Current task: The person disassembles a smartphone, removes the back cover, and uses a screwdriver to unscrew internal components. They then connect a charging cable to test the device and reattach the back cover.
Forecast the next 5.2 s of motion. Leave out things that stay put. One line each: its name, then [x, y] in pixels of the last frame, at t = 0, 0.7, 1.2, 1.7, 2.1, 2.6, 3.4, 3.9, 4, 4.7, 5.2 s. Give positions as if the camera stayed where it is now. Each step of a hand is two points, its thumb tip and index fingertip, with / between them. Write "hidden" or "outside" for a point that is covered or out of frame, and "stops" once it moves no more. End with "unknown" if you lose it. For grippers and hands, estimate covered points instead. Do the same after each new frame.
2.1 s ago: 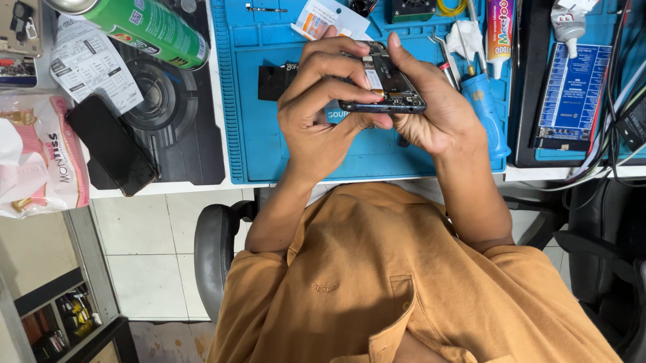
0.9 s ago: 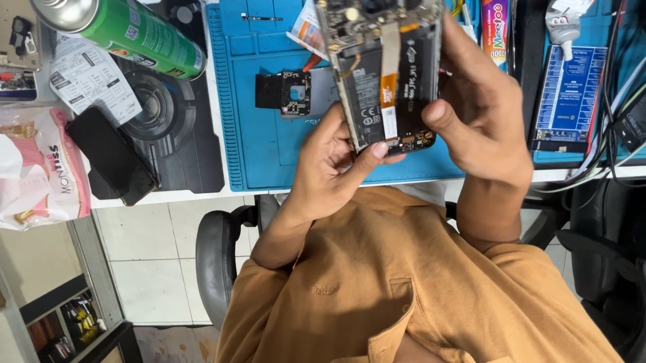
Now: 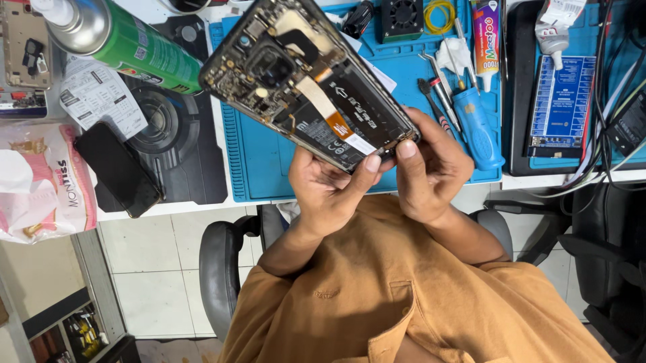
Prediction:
opened smartphone with exposed battery: [313, 89] [308, 114] [309, 126] [307, 122] [308, 107] [307, 85] [316, 89] [321, 84] [319, 81] [315, 78] [358, 84]
left hand: [371, 159]/[348, 124] [372, 166]/[346, 137] [372, 163]/[349, 135] [374, 161]/[340, 131] [373, 160]/[342, 131] [370, 150]/[336, 116] [377, 153]/[344, 120] [379, 147]/[349, 116] [378, 145]/[346, 111] [374, 143]/[337, 111] [392, 151]/[362, 118]
right hand: [408, 140]/[408, 107] [400, 143]/[391, 109] [393, 143]/[387, 114] [388, 142]/[386, 112] [396, 144]/[394, 118] [394, 141]/[392, 111] [396, 133]/[393, 113] [396, 133]/[394, 109] [392, 133]/[394, 108] [390, 139]/[390, 109] [400, 119]/[411, 58]

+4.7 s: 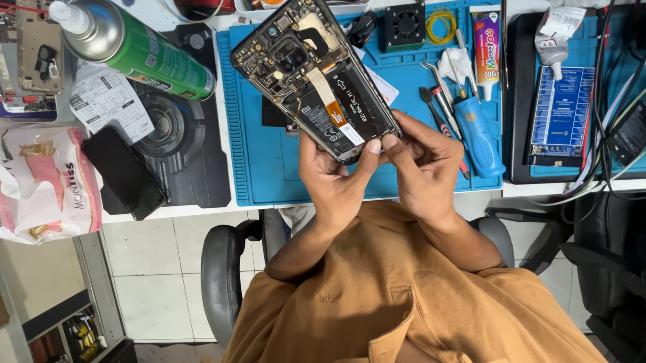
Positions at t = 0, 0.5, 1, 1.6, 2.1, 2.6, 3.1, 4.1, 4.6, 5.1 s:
opened smartphone with exposed battery: [318, 81] [359, 86] [406, 89] [408, 75] [427, 68] [405, 62] [394, 70] [377, 97] [375, 97] [398, 73]
left hand: [375, 144]/[339, 112] [392, 153]/[363, 119] [406, 157]/[395, 133] [401, 152]/[397, 132] [394, 156]/[396, 130] [390, 157]/[385, 128] [402, 155]/[385, 123] [386, 137]/[380, 120] [388, 146]/[381, 127] [388, 164]/[380, 143]
right hand: [390, 141]/[390, 112] [400, 119]/[411, 61] [423, 76]/[414, 83] [421, 68]/[419, 49] [443, 56]/[439, 36] [402, 121]/[409, 66] [423, 99]/[396, 92] [406, 102]/[382, 110] [395, 109]/[374, 114] [402, 122]/[400, 75]

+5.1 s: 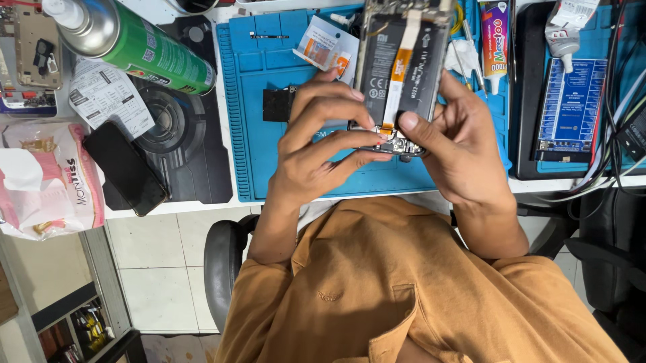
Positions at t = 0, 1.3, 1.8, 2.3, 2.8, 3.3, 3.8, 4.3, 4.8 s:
opened smartphone with exposed battery: [402, 66] [448, 75] [482, 103] [491, 120] [440, 90] [433, 84] [417, 75] [400, 73] [370, 67]
left hand: [390, 160]/[382, 138] [381, 168]/[368, 155] [392, 173]/[369, 165] [396, 175]/[371, 172] [381, 169]/[370, 164] [385, 168]/[368, 166] [385, 170]/[366, 161] [381, 161]/[357, 155] [378, 148]/[365, 130]
right hand: [405, 117]/[403, 67] [412, 163]/[441, 83] [410, 164]/[438, 78] [409, 173]/[435, 82] [406, 172]/[423, 100] [410, 173]/[426, 93] [404, 170]/[420, 87] [394, 165]/[424, 72] [385, 153]/[410, 51]

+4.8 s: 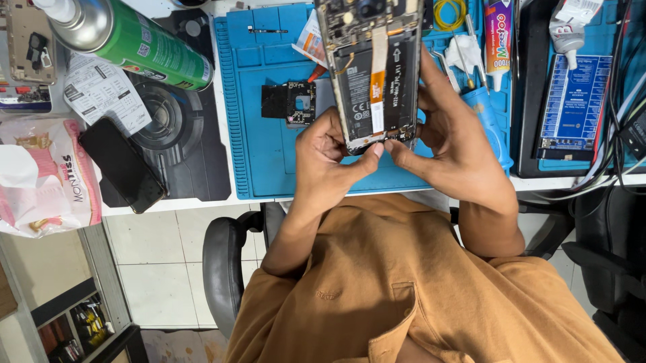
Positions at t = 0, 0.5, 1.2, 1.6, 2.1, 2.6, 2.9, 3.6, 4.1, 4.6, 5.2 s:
opened smartphone with exposed battery: [374, 61] [323, 69] [314, 67] [333, 72] [337, 75] [338, 69] [338, 71] [327, 75] [329, 75] [335, 79] [335, 75]
small black plastic speaker cover: [408, 131] [408, 131] [419, 137] [381, 128] [370, 137] [378, 133] [377, 135] [370, 135] [374, 135] [381, 135] [380, 136]
left hand: [382, 144]/[368, 126] [362, 134]/[340, 85] [361, 132]/[303, 65] [375, 139]/[317, 77] [379, 144]/[328, 81] [362, 131]/[324, 68] [361, 132]/[324, 69] [359, 134]/[318, 70] [361, 144]/[313, 75] [365, 150]/[316, 80] [375, 140]/[331, 75]
right hand: [389, 149]/[417, 45] [391, 123]/[394, 35] [442, 120]/[443, 104] [414, 112]/[422, 95] [401, 118]/[402, 100] [399, 121]/[404, 96] [398, 124]/[396, 108] [386, 124]/[390, 115] [388, 131]/[404, 92] [397, 132]/[402, 102] [394, 140]/[397, 112]

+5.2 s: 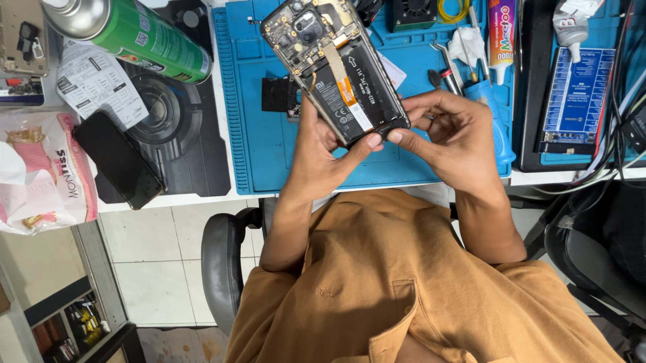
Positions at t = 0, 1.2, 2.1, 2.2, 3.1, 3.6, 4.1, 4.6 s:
opened smartphone with exposed battery: [335, 69] [320, 104] [317, 118] [314, 106] [316, 122] [397, 144] [409, 183] [410, 189]
small black plastic speaker cover: [384, 130] [387, 164] [379, 163] [377, 160] [387, 140] [452, 107] [424, 149] [427, 150]
left hand: [375, 135]/[331, 69] [376, 166]/[343, 95] [385, 159]/[351, 116] [383, 154]/[337, 103] [380, 146]/[360, 115] [304, 124]/[307, 101] [400, 153]/[391, 140] [395, 157]/[385, 154]
right hand: [394, 135]/[398, 106] [410, 165]/[407, 139] [402, 160]/[409, 134] [400, 156]/[405, 129] [388, 137]/[400, 123] [446, 99]/[456, 79] [418, 140]/[449, 116] [415, 147]/[421, 139]

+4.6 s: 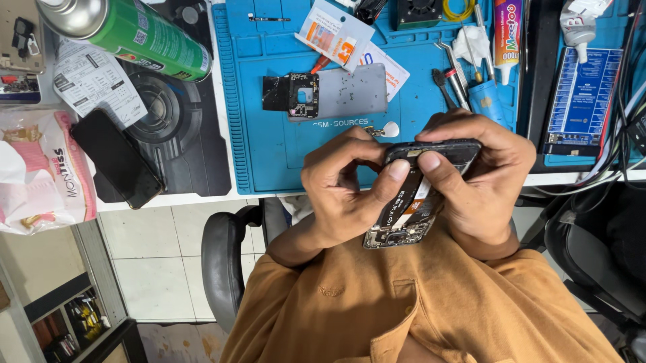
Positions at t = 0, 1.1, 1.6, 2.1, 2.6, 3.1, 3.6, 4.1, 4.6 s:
opened smartphone with exposed battery: [416, 196] [403, 200] [408, 192] [404, 183] [406, 187] [409, 195] [408, 193] [416, 206] [418, 208]
small black plastic speaker cover: [434, 155] [410, 158] [410, 147] [414, 146] [421, 149] [426, 146] [428, 153] [435, 152] [432, 149]
left hand: [402, 162]/[390, 158] [378, 157]/[372, 155] [380, 145]/[378, 148] [383, 148]/[378, 138] [394, 152]/[386, 144] [398, 160]/[395, 141] [399, 165]/[392, 152] [394, 164]/[399, 146] [399, 171]/[401, 150]
right hand: [422, 152]/[427, 143] [428, 157]/[421, 142] [424, 139]/[420, 141] [428, 137]/[425, 136] [414, 145]/[424, 130] [424, 139]/[424, 131] [420, 150]/[424, 143] [424, 146]/[425, 141] [423, 143]/[420, 136]

